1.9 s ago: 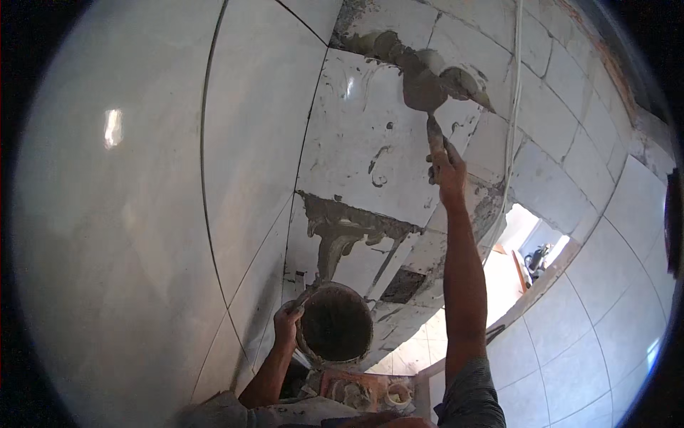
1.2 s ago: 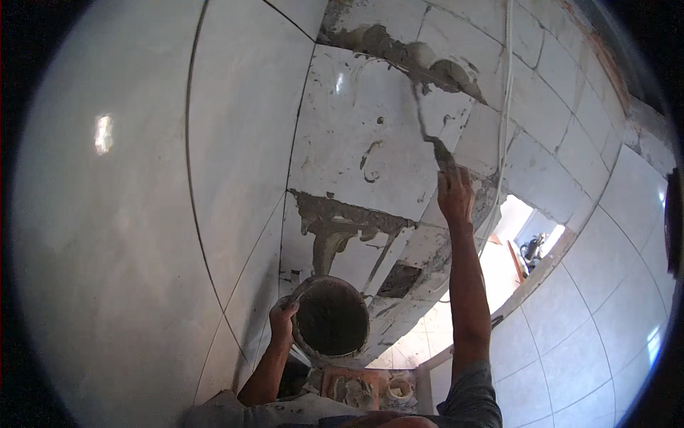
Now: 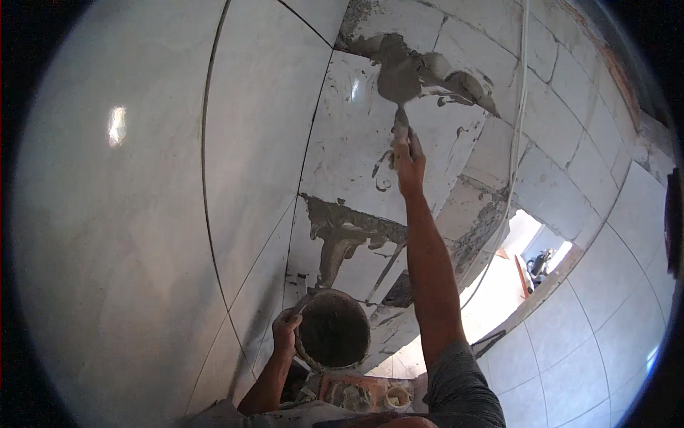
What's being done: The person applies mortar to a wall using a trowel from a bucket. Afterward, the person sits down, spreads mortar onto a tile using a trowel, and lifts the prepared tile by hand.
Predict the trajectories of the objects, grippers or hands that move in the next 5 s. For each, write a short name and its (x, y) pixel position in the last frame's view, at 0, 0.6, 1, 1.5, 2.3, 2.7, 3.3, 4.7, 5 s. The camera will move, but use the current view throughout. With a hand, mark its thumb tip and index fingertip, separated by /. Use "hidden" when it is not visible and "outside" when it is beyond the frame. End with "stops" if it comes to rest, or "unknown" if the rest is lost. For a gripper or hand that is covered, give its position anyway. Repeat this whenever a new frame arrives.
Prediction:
mortar bucket: (332, 331) (335, 321) (348, 338) (358, 337) (352, 326) (351, 338) (352, 348) (355, 324) (355, 320)
pointed masonry trowel: (400, 91) (405, 294) (422, 317) (449, 319) (393, 347) (362, 346) (377, 336) (371, 327) (369, 341)
left hand: (300, 316)/(299, 311) (297, 307)/(297, 302) (307, 318)/(310, 312) (309, 340)/(319, 334) (329, 324)/(331, 314) (327, 318)/(332, 312) (339, 320)/(344, 317) (320, 304)/(326, 298) (317, 301)/(323, 295)
right hand: (402, 140)/(405, 132) (397, 336)/(391, 334) (403, 352)/(397, 354) (418, 352)/(412, 351) (410, 377)/(412, 360) (384, 373)/(389, 359) (399, 358)/(394, 348) (386, 361)/(385, 338) (388, 369)/(384, 347)

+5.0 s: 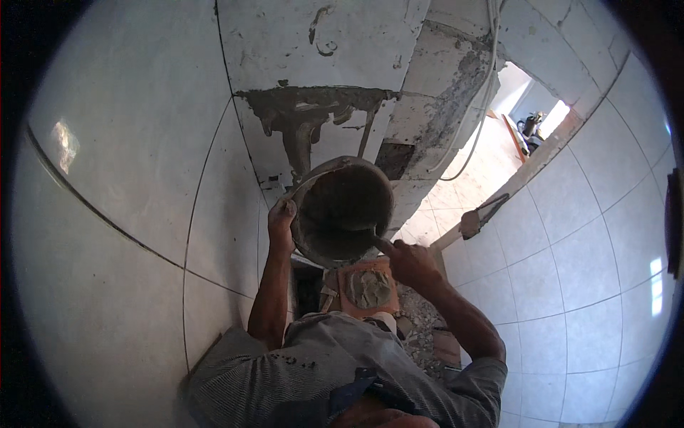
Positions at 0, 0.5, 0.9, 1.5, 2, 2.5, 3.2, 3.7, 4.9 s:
pointed masonry trowel: (362, 231) (362, 188) (344, 188) (344, 230) (358, 193) (352, 232) (359, 234) (369, 208) (377, 205)
left hand: (291, 203)/(297, 192) (288, 203)/(294, 191) (289, 200)/(294, 192) (281, 195)/(287, 185) (284, 197)/(289, 185) (287, 196)/(291, 190) (304, 200)/(308, 191) (302, 194)/(306, 183) (305, 194)/(310, 185)
right hand: (392, 260)/(381, 235) (388, 232)/(383, 213) (373, 240)/(376, 227) (384, 261)/(375, 237) (386, 244)/(381, 217) (387, 260)/(380, 249) (391, 264)/(382, 248) (394, 254)/(388, 231) (391, 247)/(389, 217)

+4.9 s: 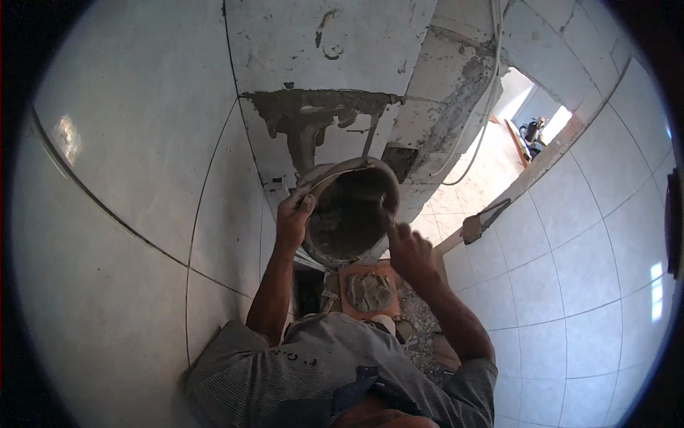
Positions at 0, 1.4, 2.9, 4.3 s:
mortar bucket: (347, 212) (362, 213) (312, 217) (314, 232)
pointed masonry trowel: (382, 208) (374, 237) (332, 44) outside
left hand: (311, 195)/(315, 186) (343, 202)/(353, 188) (259, 216)/(264, 208) (265, 229)/(270, 227)
right hand: (394, 250)/(393, 220) (412, 262)/(403, 243) (362, 119)/(371, 96) outside

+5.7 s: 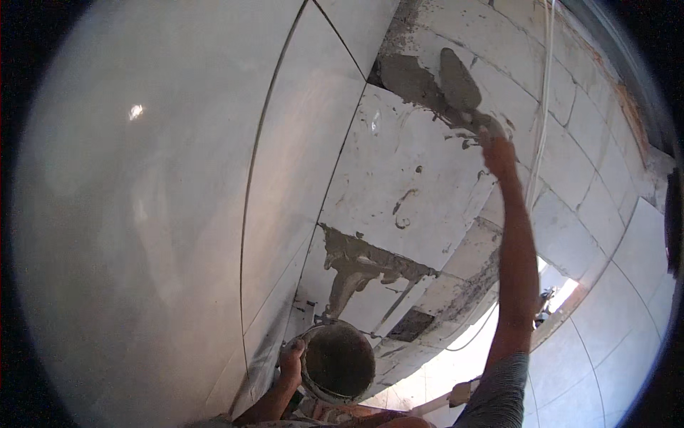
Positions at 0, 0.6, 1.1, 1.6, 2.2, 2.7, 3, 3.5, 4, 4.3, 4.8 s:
mortar bucket: (338, 362) (348, 364) stops
pointed masonry trowel: (464, 91) (447, 151) (402, 101) (431, 97) (418, 72) (422, 77) (417, 76) (421, 71) (424, 86) (427, 79) (423, 80)
left hand: (301, 340)/(304, 342) (318, 342)/(320, 343) (316, 344)/(320, 345) (321, 345)/(323, 349) (315, 344)/(317, 347) (320, 342)/(317, 344) (313, 346)/(316, 349) stops
right hand: (484, 143)/(483, 128) (473, 188)/(477, 181) (428, 130)/(434, 138) (463, 122)/(472, 133) (472, 88)/(463, 79) (476, 92)/(463, 81) (472, 93)/(461, 80) (469, 99)/(458, 84) (467, 115)/(456, 101) (473, 107)/(465, 93) (469, 112)/(459, 97)

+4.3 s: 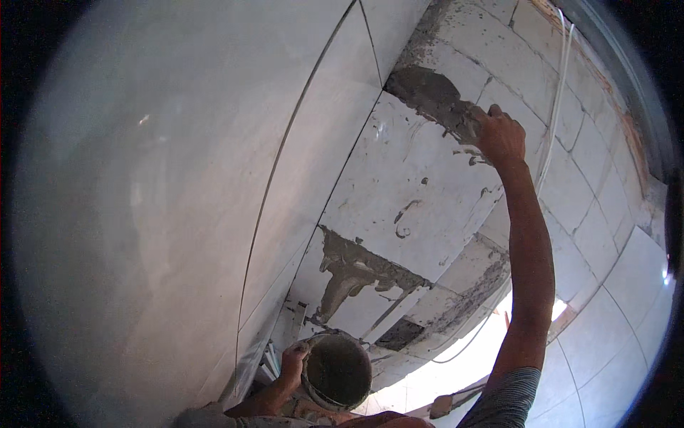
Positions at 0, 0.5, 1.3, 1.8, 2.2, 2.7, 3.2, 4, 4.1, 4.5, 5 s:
mortar bucket: (337, 371) (337, 372) (337, 373) (337, 374) (340, 375) (339, 374) (335, 374) (325, 370) (323, 369) (319, 381) (295, 388)
pointed masonry trowel: (441, 94) (438, 96) (442, 89) (441, 96) (440, 97) (435, 127) (449, 130) (442, 254) (416, 307) (359, 392) (358, 383)
left hand: (307, 346)/(311, 349) (306, 348)/(309, 352) (308, 348)/(309, 351) (308, 350)/(311, 350) (311, 349)/(315, 352) (312, 349)/(316, 350) (305, 350)/(308, 352) (295, 350)/(296, 353) (295, 350)/(296, 353) (299, 359)/(299, 363) (281, 363)/(280, 367)
right hand: (483, 126)/(476, 112) (478, 131)/(471, 116) (480, 127)/(474, 112) (479, 132)/(471, 115) (478, 130)/(470, 116) (468, 172)/(472, 155) (482, 169)/(485, 155) (468, 302)/(470, 297) (434, 356)/(432, 356) (368, 427)/(366, 426) (362, 422)/(367, 414)

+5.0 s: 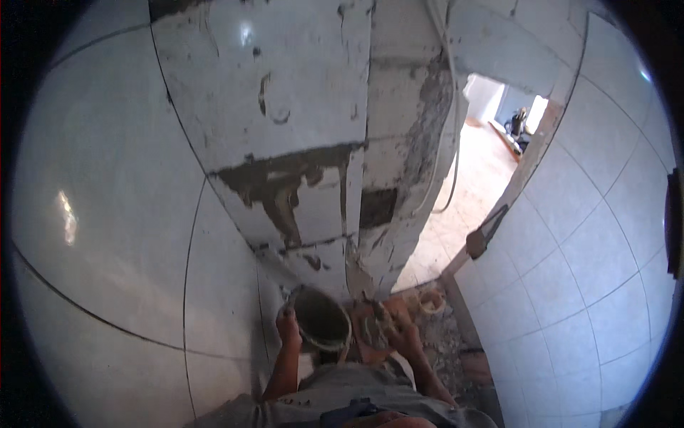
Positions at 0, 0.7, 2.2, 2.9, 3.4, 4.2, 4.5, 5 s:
mortar bucket: (318, 321) (348, 279) (353, 285) (356, 284) (359, 278) (333, 282) (334, 290) (336, 289)
pointed masonry trowel: (362, 287) (388, 286) (402, 309) (379, 301) (358, 293) (413, 79) (400, 10) (417, 49)
left hand: (290, 307)/(293, 311) (293, 272)/(303, 263) (320, 261)/(328, 254) (347, 265)/(346, 253) (332, 262)/(333, 256) (284, 279)/(291, 271) (286, 290)/(290, 284) (285, 287)/(293, 280)
right hand: (388, 327)/(390, 314) (426, 319)/(428, 306) (442, 339)/(436, 326) (406, 319)/(401, 311) (384, 331)/(385, 316) (421, 156)/(431, 142) (415, 67)/(433, 51) (438, 127)/(448, 108)

